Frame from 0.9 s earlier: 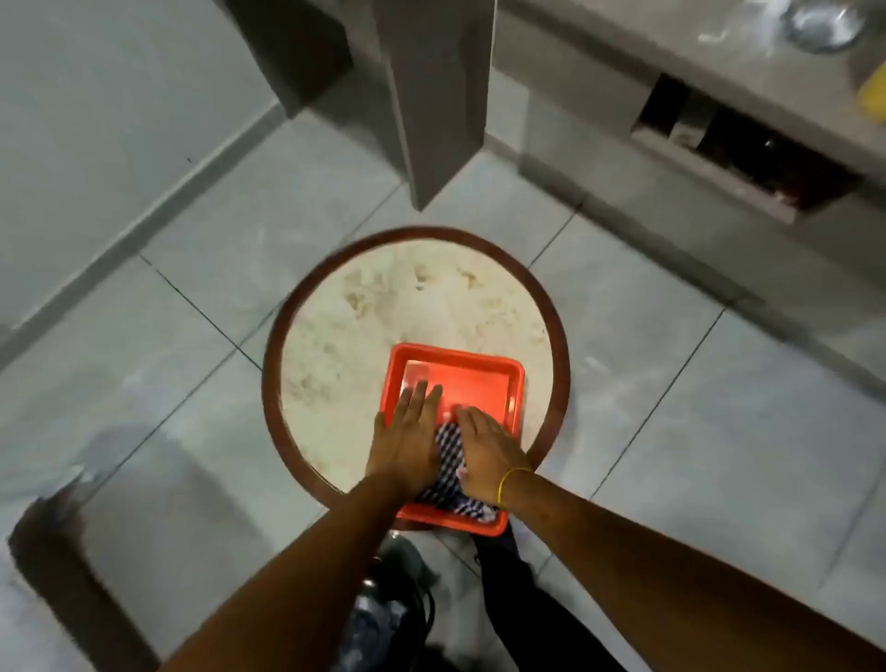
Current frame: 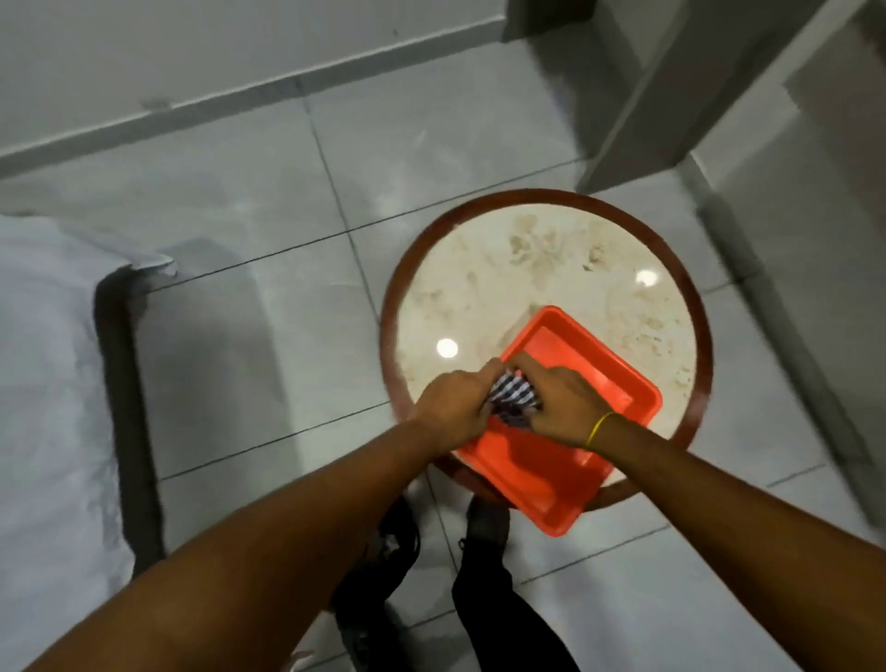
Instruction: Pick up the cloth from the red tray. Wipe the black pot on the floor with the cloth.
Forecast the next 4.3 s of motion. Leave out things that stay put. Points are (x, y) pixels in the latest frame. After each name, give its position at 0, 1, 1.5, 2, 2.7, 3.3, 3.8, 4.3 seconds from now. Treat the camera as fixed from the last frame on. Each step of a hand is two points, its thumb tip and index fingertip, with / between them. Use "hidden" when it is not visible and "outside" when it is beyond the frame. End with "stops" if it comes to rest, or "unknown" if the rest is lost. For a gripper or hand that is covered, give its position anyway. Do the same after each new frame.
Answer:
navy and white checkered cloth: (512, 396) (315, 516) (314, 542) (331, 572) (382, 510) (357, 555) (357, 560) (351, 516)
left hand: (485, 403)/(494, 368) (265, 549)/(272, 550) (268, 532)/(300, 540) (285, 522)/(302, 524) (287, 522)/(287, 539) (288, 525)/(286, 542) (297, 522)/(301, 539) (306, 525)/(316, 531)
right hand: (516, 414)/(510, 376) (316, 534)/(317, 494) (297, 587)/(280, 557) (337, 613)/(308, 606) (368, 497)/(398, 485) (338, 553)/(399, 556) (353, 603)/(321, 576) (325, 521)/(331, 482)

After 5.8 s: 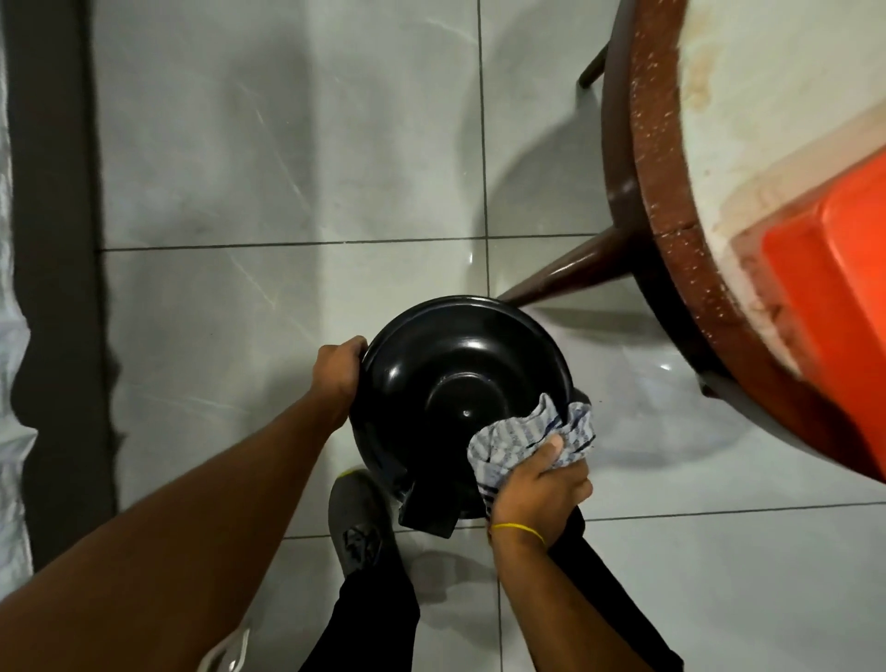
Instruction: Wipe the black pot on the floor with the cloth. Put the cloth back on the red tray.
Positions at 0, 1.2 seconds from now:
navy and white checkered cloth: (529, 446) outside
left hand: (359, 356)/(355, 368) outside
right hand: (554, 438)/(563, 454) outside

